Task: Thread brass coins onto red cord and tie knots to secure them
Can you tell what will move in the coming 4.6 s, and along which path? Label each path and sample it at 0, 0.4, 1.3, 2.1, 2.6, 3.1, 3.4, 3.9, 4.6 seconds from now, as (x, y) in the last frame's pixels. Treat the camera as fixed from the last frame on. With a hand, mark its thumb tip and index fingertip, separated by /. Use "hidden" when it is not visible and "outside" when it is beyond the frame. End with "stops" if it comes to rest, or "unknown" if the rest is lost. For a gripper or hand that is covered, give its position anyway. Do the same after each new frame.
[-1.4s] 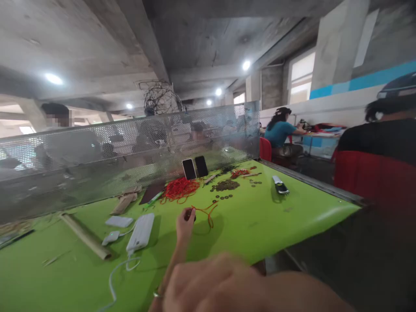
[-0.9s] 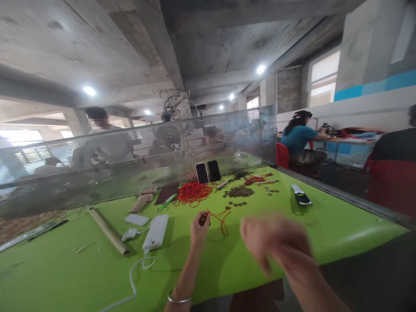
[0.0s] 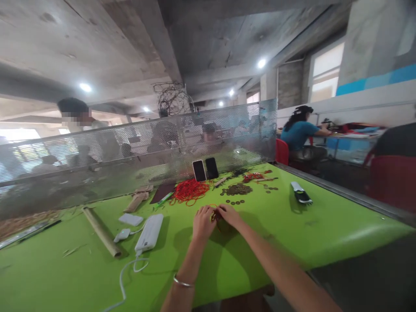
left hand: (215, 216)/(218, 212) (216, 209)/(218, 210) (211, 208)/(212, 210) (218, 214)/(219, 214) (218, 214)/(219, 216) (214, 213)/(216, 212) (214, 213)/(217, 212) (215, 215)/(217, 213) (218, 214)/(219, 214)
right hand: (214, 206)/(217, 213) (216, 203)/(215, 209) (214, 211)/(213, 218) (214, 210)/(216, 218) (223, 201)/(219, 203) (216, 212)/(214, 211) (217, 209)/(215, 208) stops

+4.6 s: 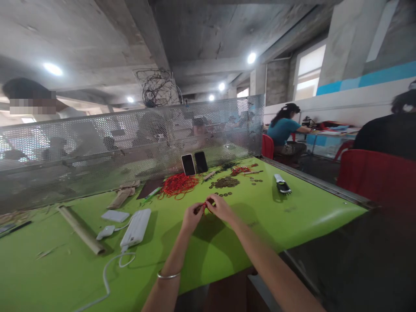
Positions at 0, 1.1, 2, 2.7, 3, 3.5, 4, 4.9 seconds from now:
left hand: (206, 207)/(207, 207) (209, 210)/(210, 211) (202, 203)/(203, 207) (201, 201)/(202, 202) (199, 200)/(200, 201) (202, 203)/(202, 202) (203, 205)/(203, 202) (206, 207)/(206, 202)
right hand: (207, 203)/(205, 203) (209, 200)/(208, 202) (206, 200)/(206, 202) (205, 207)/(207, 212) (207, 209)/(209, 214) (209, 205)/(211, 211) (208, 199)/(204, 201) (207, 202)/(205, 204)

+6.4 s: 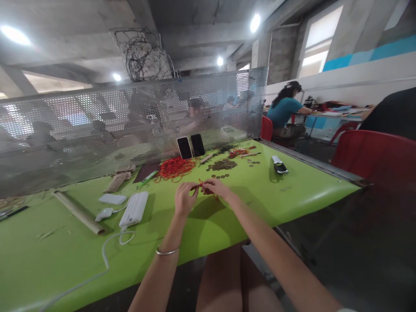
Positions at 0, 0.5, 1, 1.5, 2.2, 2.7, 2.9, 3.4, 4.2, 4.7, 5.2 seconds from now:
left hand: (199, 189)/(200, 186) (200, 188)/(196, 179) (203, 189)/(199, 187) (203, 187)/(203, 189) (197, 185)/(201, 188) (196, 184)/(197, 187) (200, 187)/(200, 191) (204, 191)/(204, 194) (199, 188)/(200, 187) stops
right hand: (200, 186)/(201, 188) (205, 179)/(206, 183) (204, 181)/(205, 186) (202, 184)/(203, 189) (199, 188)/(198, 191) (199, 191)/(200, 196) (201, 186)/(202, 193) (205, 178)/(205, 187) (201, 186)/(199, 187) stops

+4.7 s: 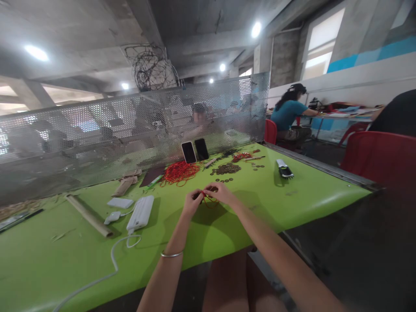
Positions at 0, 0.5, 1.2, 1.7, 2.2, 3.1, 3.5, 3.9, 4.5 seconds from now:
left hand: (205, 192)/(205, 191) (204, 192)/(206, 192) (206, 192)/(207, 192) (208, 194)/(209, 196) (209, 196)/(210, 197) (198, 187)/(201, 190) (196, 186)/(199, 188) (207, 192)/(208, 197) (201, 189)/(203, 192)
right hand: (204, 192)/(203, 192) (204, 192)/(205, 193) (206, 192)/(205, 192) (209, 189)/(209, 190) (221, 173)/(218, 173) (203, 193)/(209, 200) (204, 195)/(210, 203) (205, 188)/(206, 192) (202, 192)/(205, 198)

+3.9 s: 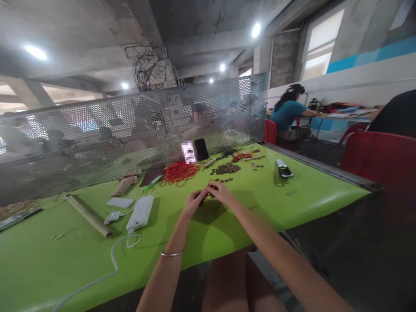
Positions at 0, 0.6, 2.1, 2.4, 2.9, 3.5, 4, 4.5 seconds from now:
left hand: (207, 192)/(208, 196) (201, 189)/(203, 192) (201, 189)/(204, 187) (202, 190)/(204, 187) (204, 191)/(205, 191) stops

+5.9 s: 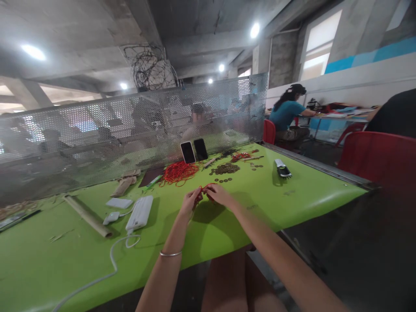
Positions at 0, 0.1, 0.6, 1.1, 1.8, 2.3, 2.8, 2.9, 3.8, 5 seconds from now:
left hand: (201, 188)/(204, 193) (200, 188)/(203, 192) (199, 189)/(200, 190) (204, 192)/(205, 193) (208, 196)/(208, 196) (209, 196)/(210, 195) (208, 196)/(209, 196) stops
right hand: (205, 190)/(204, 195) (203, 192)/(202, 197) (202, 198)/(205, 203) (204, 194)/(207, 201) (205, 189)/(208, 196) (205, 189)/(206, 194) (206, 187)/(206, 188) (205, 192)/(204, 191) (206, 192)/(205, 193) (219, 176)/(222, 171)

